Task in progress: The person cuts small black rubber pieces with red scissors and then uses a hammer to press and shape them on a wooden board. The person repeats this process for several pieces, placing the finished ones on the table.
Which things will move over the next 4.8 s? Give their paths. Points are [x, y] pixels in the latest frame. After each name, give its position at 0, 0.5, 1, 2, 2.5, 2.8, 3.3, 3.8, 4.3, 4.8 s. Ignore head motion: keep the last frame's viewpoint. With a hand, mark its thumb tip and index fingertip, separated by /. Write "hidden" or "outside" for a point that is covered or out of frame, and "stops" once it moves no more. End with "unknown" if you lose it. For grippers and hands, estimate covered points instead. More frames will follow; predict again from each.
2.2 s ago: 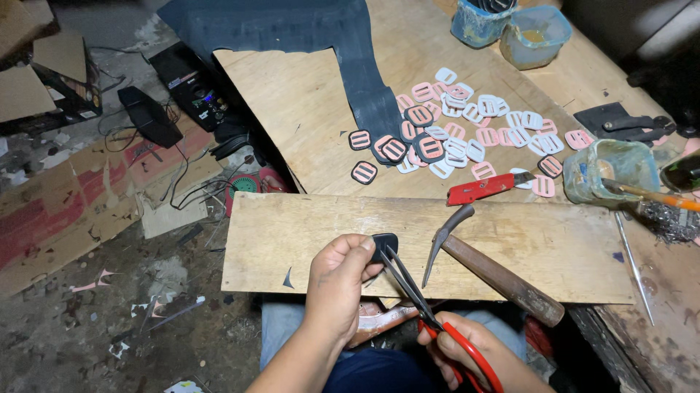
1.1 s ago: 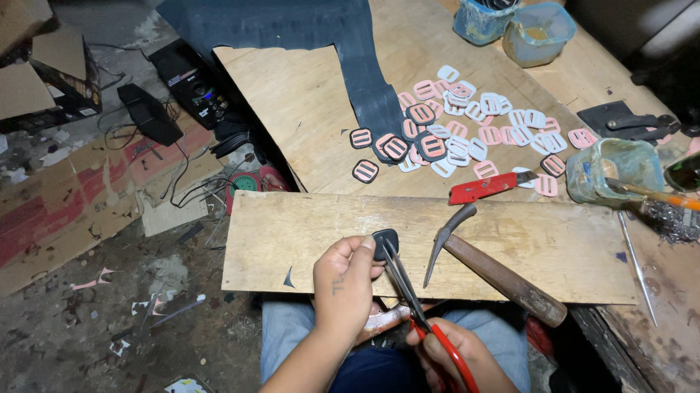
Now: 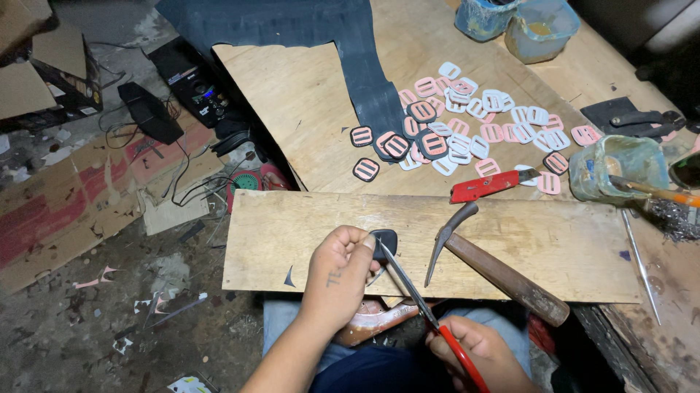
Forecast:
red-handled scissors: [431, 318] [428, 312] [423, 309] [425, 306] [427, 302] [426, 299] [432, 309] [534, 201] stops
black rubber-covered buckle: [382, 245] [381, 242] [377, 247] [377, 247] [379, 242] [379, 239] [376, 241] [384, 256] [415, 281] [415, 286]
left hand: [373, 241]/[375, 246] [376, 250]/[378, 232] [373, 247]/[375, 242] [371, 251]/[372, 245] [371, 247]/[371, 246] [371, 246]/[372, 244] [368, 248]/[368, 246] [382, 262]/[380, 248] [418, 293]/[420, 276] [415, 298]/[414, 270]
right hand: [434, 342]/[430, 346] [426, 348]/[426, 334] [415, 342]/[432, 314] [419, 344]/[430, 313] [420, 337]/[435, 306] [423, 337]/[434, 307] [431, 342]/[444, 316] [536, 225]/[554, 207] [432, 287]/[429, 267] [430, 301]/[421, 285]

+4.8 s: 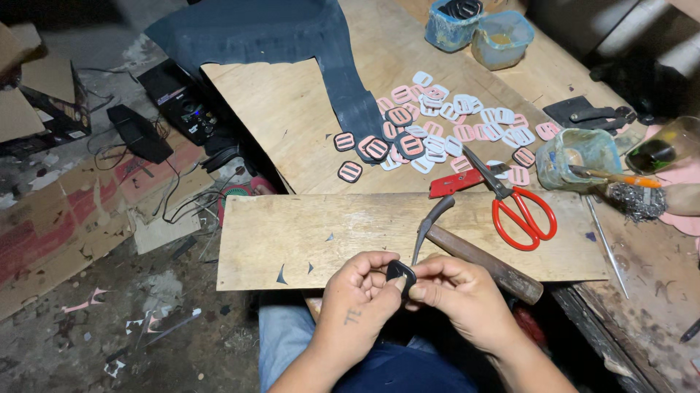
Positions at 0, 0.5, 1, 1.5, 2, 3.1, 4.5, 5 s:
wooden-handled hammer: [472, 257] [472, 257] [472, 257] [472, 257] [472, 257] [427, 245] [403, 253] [434, 254]
black rubber-covered buckle: [400, 276] [407, 263] [403, 276] [391, 269] [394, 274] [372, 237] [370, 234] [374, 245]
left hand: [400, 285]/[398, 260] [412, 288]/[410, 262] [393, 280]/[394, 280] [390, 277]/[389, 257] [394, 280]/[392, 260] [374, 249]/[372, 227] [370, 251]/[359, 213] [369, 260]/[365, 221]
right hand: [415, 289]/[407, 276] [424, 272]/[407, 268] [422, 274]/[418, 258] [410, 283]/[408, 266] [412, 286]/[404, 271] [426, 261]/[424, 247] [405, 267]/[406, 258] [438, 269]/[440, 276]

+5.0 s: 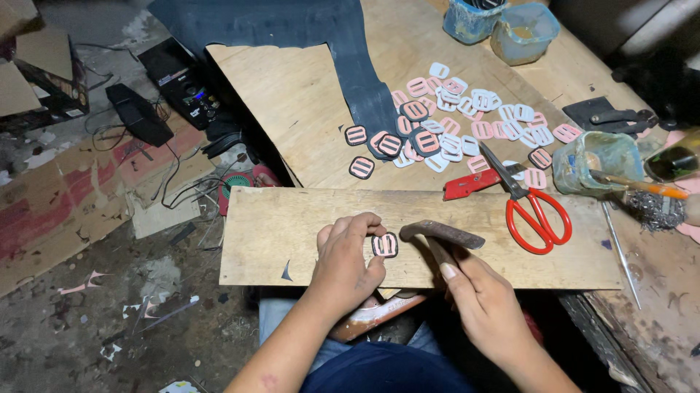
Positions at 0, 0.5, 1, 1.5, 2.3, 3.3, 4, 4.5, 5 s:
wooden-handled hammer: [445, 257] [440, 268] [427, 284] [439, 269] [449, 311] [454, 276] [429, 278] [439, 280] [494, 310]
black rubber-covered buckle: [384, 245] [386, 246] [384, 256] [385, 255] [405, 261] [391, 257] [385, 258] [388, 260] [379, 252]
left hand: [378, 259]/[376, 220] [383, 263]/[382, 229] [378, 272]/[380, 231] [378, 271]/[382, 236] [390, 268]/[391, 255] [379, 279]/[384, 262] [378, 281]/[380, 268] [381, 277]/[381, 265] [376, 257]/[376, 240]
right hand: [448, 272]/[450, 279] [442, 288]/[435, 251] [430, 308]/[415, 261] [446, 291]/[441, 269] [427, 307]/[427, 290] [440, 288]/[450, 266] [414, 289]/[397, 253] [429, 293]/[418, 258] [463, 315]/[470, 300]

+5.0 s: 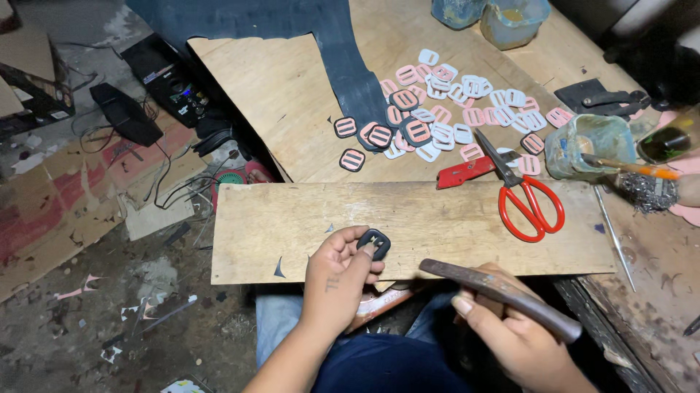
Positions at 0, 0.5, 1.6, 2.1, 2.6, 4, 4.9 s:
wooden-handled hammer: [490, 298] [470, 289] [451, 308] [433, 311] [442, 317] [447, 311] [428, 249]
black rubber-covered buckle: [373, 245] [392, 270] [395, 273] [392, 263] [387, 257] [401, 273] [384, 244]
left hand: [370, 249]/[369, 232] [389, 273]/[395, 257] [383, 280]/[392, 259] [384, 273]/[384, 248] [376, 265]/[377, 255] [383, 280]/[393, 273] [377, 273]/[383, 251]
right hand: [459, 304]/[466, 289] [439, 294]/[433, 282] [427, 303]/[425, 284] [407, 306]/[409, 280] [417, 310]/[419, 283] [419, 314]/[410, 290] [411, 262]/[405, 232]

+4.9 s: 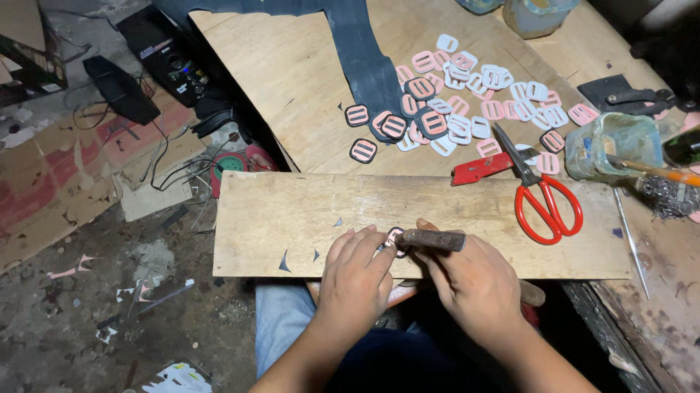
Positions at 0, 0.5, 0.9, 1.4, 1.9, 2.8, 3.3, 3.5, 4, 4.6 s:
wooden-handled hammer: [442, 249] [440, 248] [438, 254] [437, 241] [443, 246] [450, 255] [500, 246] [491, 247] stops
black rubber-covered buckle: [395, 241] [395, 241] [396, 240] [394, 247] [398, 242] [400, 240] [401, 241] [393, 234] [422, 238] [495, 56]
left hand: [386, 270]/[394, 248] [390, 273]/[394, 251] [388, 271]/[394, 252] [391, 267]/[394, 250] [400, 261]/[393, 241] [397, 258]/[390, 233] [403, 259]/[392, 231] [384, 232]/[382, 222] [411, 229]/[420, 230] [406, 194]/[394, 188]
right hand: [423, 261]/[419, 230] [420, 257]/[417, 223] [419, 265]/[417, 235] [413, 249]/[412, 226] [429, 257]/[426, 224] [441, 274]/[426, 235] [467, 246]/[451, 213] [459, 245]/[447, 215] [437, 246]/[430, 239] [506, 49]/[505, 49]

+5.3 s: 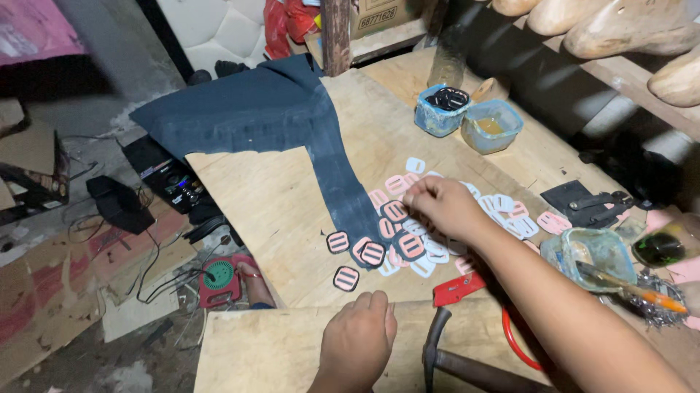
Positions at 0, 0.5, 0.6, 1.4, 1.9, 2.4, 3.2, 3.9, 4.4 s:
red-handled scissors: [509, 311] [509, 311] [515, 298] outside outside outside outside stops
black rubber-covered buckle: [346, 278] [350, 272] [350, 264] [369, 349] [368, 359] [365, 362] [361, 370] stops
left hand: [391, 312]/[379, 312] [358, 284]/[342, 262] [354, 276]/[340, 254] [359, 349]/[358, 331] [361, 364]/[358, 349] [358, 364]/[357, 349] [354, 371]/[352, 362] [348, 366]/[352, 355] [348, 365]/[355, 357]
right hand: [412, 196]/[413, 201] [499, 354]/[507, 335] [517, 343]/[530, 321] outside outside outside outside outside outside

